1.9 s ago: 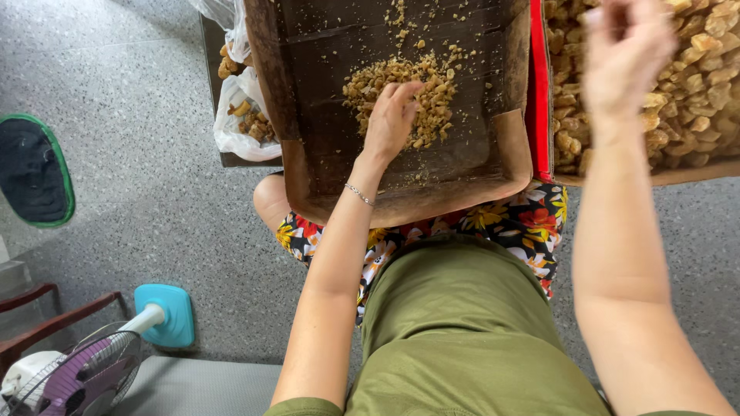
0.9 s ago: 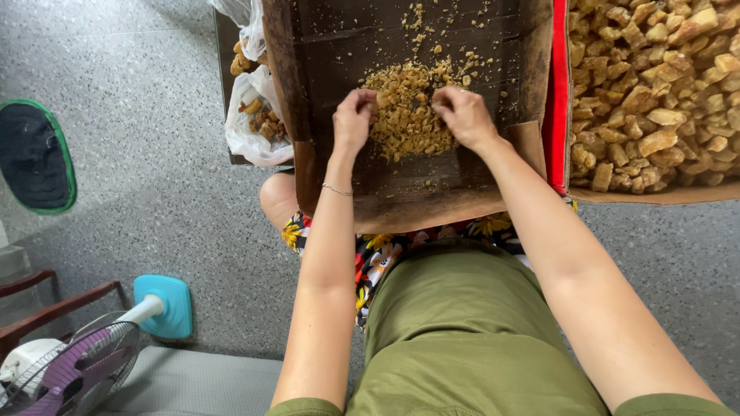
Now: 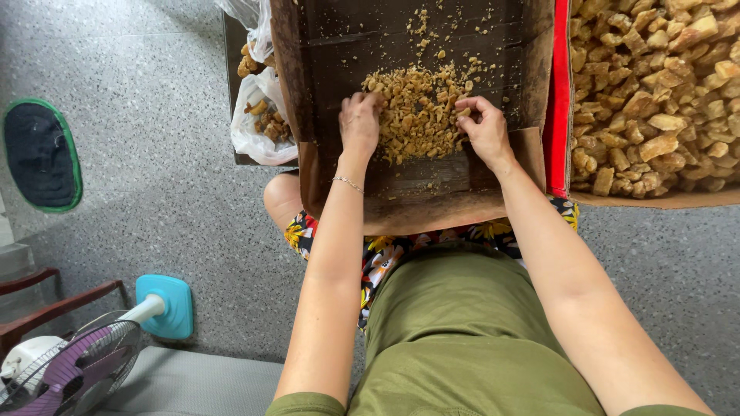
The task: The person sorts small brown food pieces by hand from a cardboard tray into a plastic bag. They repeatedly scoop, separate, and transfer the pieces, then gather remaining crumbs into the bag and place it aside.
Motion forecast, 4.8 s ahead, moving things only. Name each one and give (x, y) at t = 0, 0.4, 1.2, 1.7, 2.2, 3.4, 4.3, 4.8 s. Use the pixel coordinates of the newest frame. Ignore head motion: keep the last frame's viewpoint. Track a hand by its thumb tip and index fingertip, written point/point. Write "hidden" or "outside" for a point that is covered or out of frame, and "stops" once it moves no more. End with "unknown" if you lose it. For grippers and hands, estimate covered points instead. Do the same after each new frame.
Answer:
left hand: (375, 108)/(380, 98) (408, 108)/(408, 97) (385, 114)/(385, 107) (380, 115)/(375, 104) (396, 94)/(400, 89) (407, 140)/(422, 127) (395, 115)/(394, 110) (403, 103)/(399, 100)
right hand: (459, 117)/(456, 105) (423, 112)/(421, 93) (597, 67)/(606, 54) (459, 118)/(455, 101) (470, 129)/(462, 125) (464, 101)/(459, 75) (454, 119)/(455, 116) (474, 152)/(475, 134)

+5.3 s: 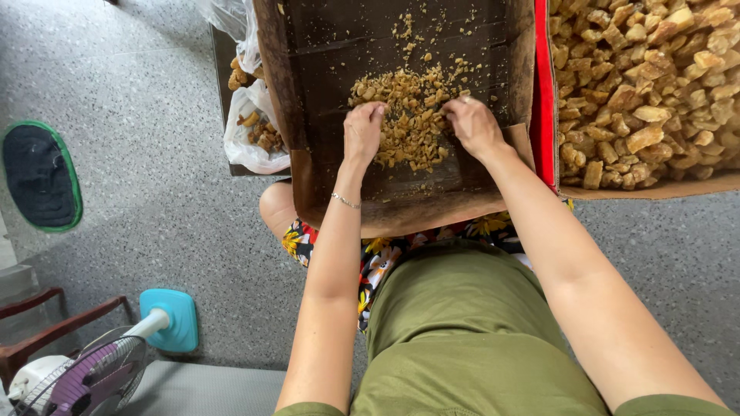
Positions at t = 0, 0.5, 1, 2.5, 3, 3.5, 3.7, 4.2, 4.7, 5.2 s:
left hand: (381, 106)/(383, 105) (387, 112)/(387, 94) (377, 136)/(381, 118) (347, 126)/(343, 111) (364, 131)/(372, 117) (362, 133)/(362, 124) (355, 130)/(356, 118) (367, 113)/(371, 105) (376, 161)/(366, 151) (333, 93)/(320, 78)
right hand: (456, 113)/(446, 103) (452, 107)/(448, 98) (427, 135)/(424, 126) (696, 16)/(693, 17) (439, 152)/(430, 137) (431, 146)/(432, 136) (434, 132)/(430, 118) (451, 113)/(451, 107) (463, 76)/(479, 50) (439, 55)/(457, 25)

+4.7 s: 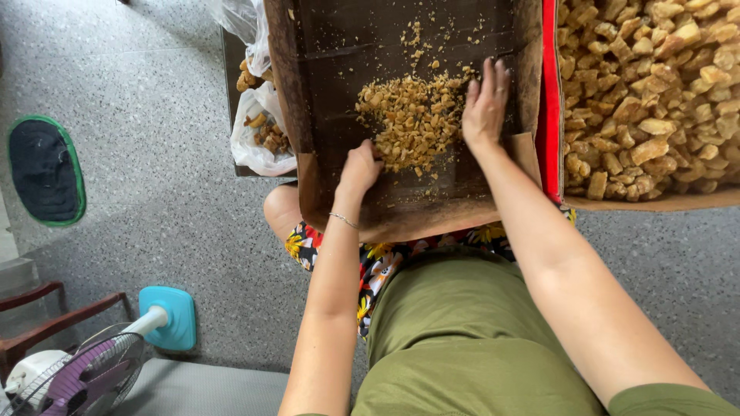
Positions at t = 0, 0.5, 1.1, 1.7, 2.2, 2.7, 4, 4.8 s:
left hand: (384, 163)/(374, 153) (344, 94)/(332, 79) (347, 92)/(338, 79) (350, 99)/(341, 86) (353, 100)/(344, 85) (354, 100)/(346, 86) (358, 104)/(350, 85) (352, 99)/(344, 81)
right hand: (473, 82)/(490, 57) (451, 61)/(470, 31) (388, 64)/(387, 37) outside outside outside outside outside

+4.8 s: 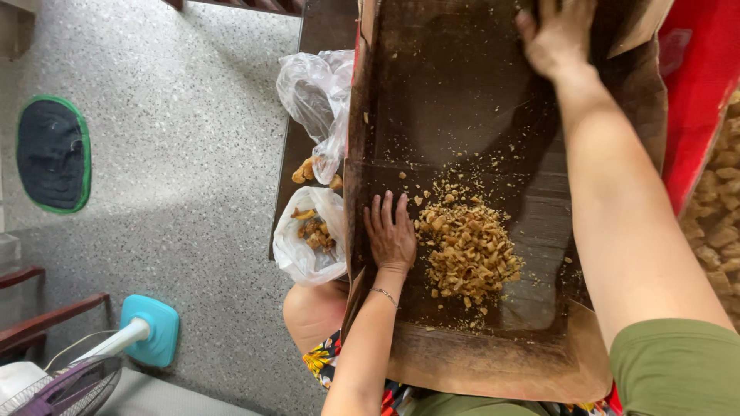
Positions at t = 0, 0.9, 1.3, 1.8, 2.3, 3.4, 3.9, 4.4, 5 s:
left hand: (407, 214)/(402, 193) (405, 210)/(398, 193) (408, 211)/(402, 192) (402, 195)/(377, 175) (435, 177)/(439, 149) (405, 270)/(397, 263) (457, 286)/(457, 288) (451, 285)/(450, 282) (498, 300)/(501, 280)
right hand: (510, 15)/outside (410, 161)/(398, 151) (377, 141)/(373, 134) (468, 170)/(472, 140) (561, 207)/(572, 183) (507, 281)/(531, 257) (480, 299)/(481, 289) (484, 295)/(483, 286) (514, 298)/(507, 291)

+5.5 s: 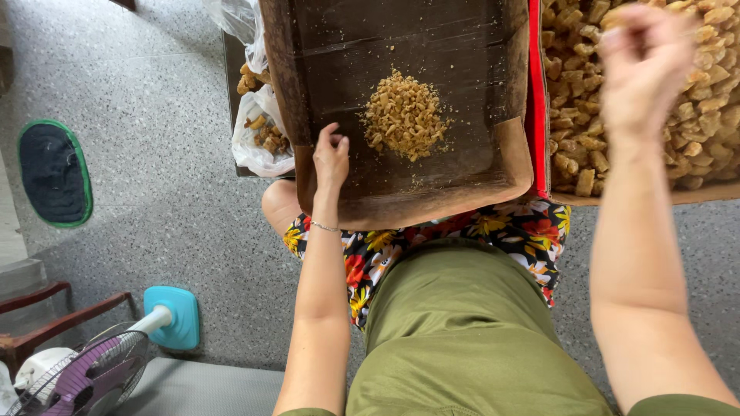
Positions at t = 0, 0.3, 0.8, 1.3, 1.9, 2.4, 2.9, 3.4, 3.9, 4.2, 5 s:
clear plastic bag: (238, 18) (238, 18) (238, 18) (238, 18) (238, 18) (238, 18) outside (259, 5) (352, 63) (370, 5) (369, 77)
left hand: (344, 139)/(335, 124) (361, 154)/(350, 121) (399, 177)/(399, 173) (378, 149)/(367, 124) (359, 122)/(355, 100) (221, 27)/(185, 20) (222, 8)/outside (243, 24)/(270, 17) (337, 61)/(319, 77) (294, 50)/(274, 2) (294, 108)/(284, 93)
right hand: (611, 26)/(608, 22) (544, 58)/(544, 56) (412, 162)/(412, 156) (456, 130)/(458, 79) (441, 99)/(451, 92) (441, 117)/(456, 101) (436, 118)/(452, 104) (427, 43)/(434, 38) (395, 26)/(385, 13) outside (462, 37)/(462, 37)

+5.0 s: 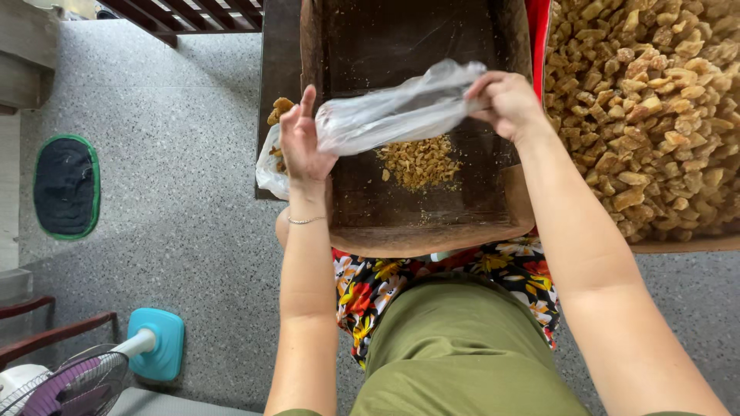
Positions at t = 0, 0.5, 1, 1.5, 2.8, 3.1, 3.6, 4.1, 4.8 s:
clear plastic bag: (395, 112) (396, 103) (384, 89) (377, 85) (387, 82) (379, 79) (379, 79) (378, 82) (373, 80)
pile of small brown food pieces: (417, 161) (417, 161) (417, 161) (417, 161) (377, 88) (364, 82) stops
left hand: (325, 131)/(319, 117) (341, 129)/(334, 89) (337, 127)/(333, 82) (340, 117)/(335, 78) (363, 117)/(336, 71) (349, 116)/(338, 74) (334, 117)/(333, 81) (337, 122)/(331, 83) (349, 119)/(327, 78)
right hand: (479, 88)/(479, 88) (452, 113)/(447, 83) (444, 97)/(427, 61) (419, 167)/(436, 120) (374, 58)/(388, 60) (414, 71)/(410, 70) (410, 197)/(415, 141) (402, 163)/(397, 152) (351, 55)/(351, 53)

